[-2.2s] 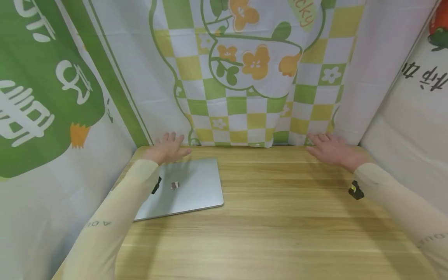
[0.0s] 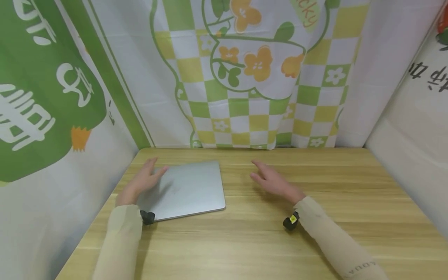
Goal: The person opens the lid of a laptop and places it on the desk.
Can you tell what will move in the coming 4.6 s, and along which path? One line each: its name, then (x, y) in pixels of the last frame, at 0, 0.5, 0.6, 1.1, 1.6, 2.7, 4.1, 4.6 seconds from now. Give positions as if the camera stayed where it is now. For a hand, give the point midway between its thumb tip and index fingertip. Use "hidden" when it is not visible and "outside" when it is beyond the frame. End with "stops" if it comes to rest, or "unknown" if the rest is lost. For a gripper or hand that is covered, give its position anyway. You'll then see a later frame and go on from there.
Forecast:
silver laptop: (180, 190) (180, 190) (180, 190) (180, 190) (180, 190) (181, 191) (191, 192) (194, 191)
right hand: (245, 166) (232, 172) (230, 173) (218, 177) (214, 182) (211, 187) (223, 182) (225, 182)

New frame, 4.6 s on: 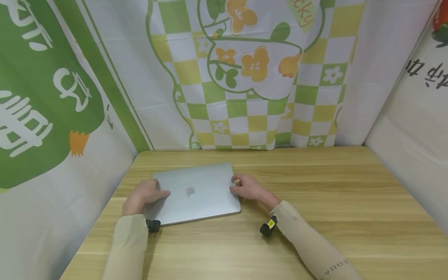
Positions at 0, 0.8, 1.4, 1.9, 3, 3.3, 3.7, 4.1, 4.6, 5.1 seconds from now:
silver laptop: (194, 193) (199, 193) (202, 193) (205, 193) (212, 194) (214, 195) (218, 196) (222, 196) (226, 197) (232, 197)
left hand: (158, 188) (163, 188) (166, 187) (169, 188) (176, 188) (178, 187) (182, 188) (186, 188) (188, 187) (195, 187)
right hand: (225, 184) (228, 182) (232, 179) (235, 176) (242, 176) (245, 177) (248, 179) (251, 180) (255, 181) (261, 182)

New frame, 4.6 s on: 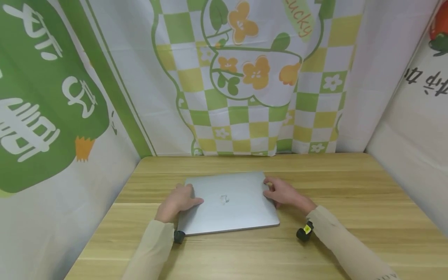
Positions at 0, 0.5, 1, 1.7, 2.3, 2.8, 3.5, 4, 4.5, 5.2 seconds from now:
silver laptop: (227, 202) (234, 202) (241, 202) (250, 202) (257, 203) (261, 203) (265, 205) stops
left hand: (190, 192) (197, 192) (205, 192) (213, 190) (220, 190) (224, 191) (227, 193) (226, 194) (225, 197) (224, 202)
right hand: (256, 187) (263, 187) (270, 188) (278, 188) (285, 189) (289, 190) (294, 191) (293, 194) (294, 200) (285, 204)

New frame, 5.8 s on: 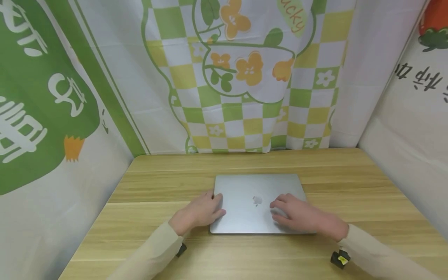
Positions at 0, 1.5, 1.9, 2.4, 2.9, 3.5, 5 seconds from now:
left hand: (217, 203) (214, 207) (213, 209) (213, 214) (211, 215) unknown
right hand: (265, 210) (258, 223) stops

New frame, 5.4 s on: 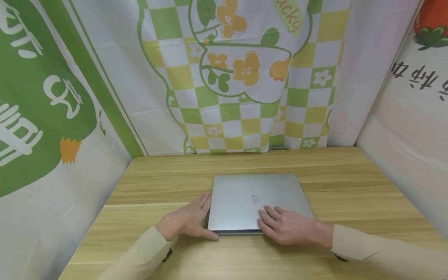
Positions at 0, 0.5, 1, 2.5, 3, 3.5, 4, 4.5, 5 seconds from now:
right hand: (256, 222) (256, 220) (257, 216) (258, 202) (259, 197) (259, 193) (259, 190) (260, 185) (260, 183)

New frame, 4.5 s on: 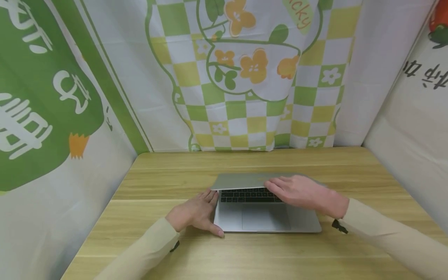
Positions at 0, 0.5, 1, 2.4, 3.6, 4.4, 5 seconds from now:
silver laptop: (264, 198) (264, 197) (264, 196) (265, 190) (264, 187) stops
right hand: (265, 184) (265, 182) (267, 178) (264, 153) (263, 143) (263, 136) (262, 133)

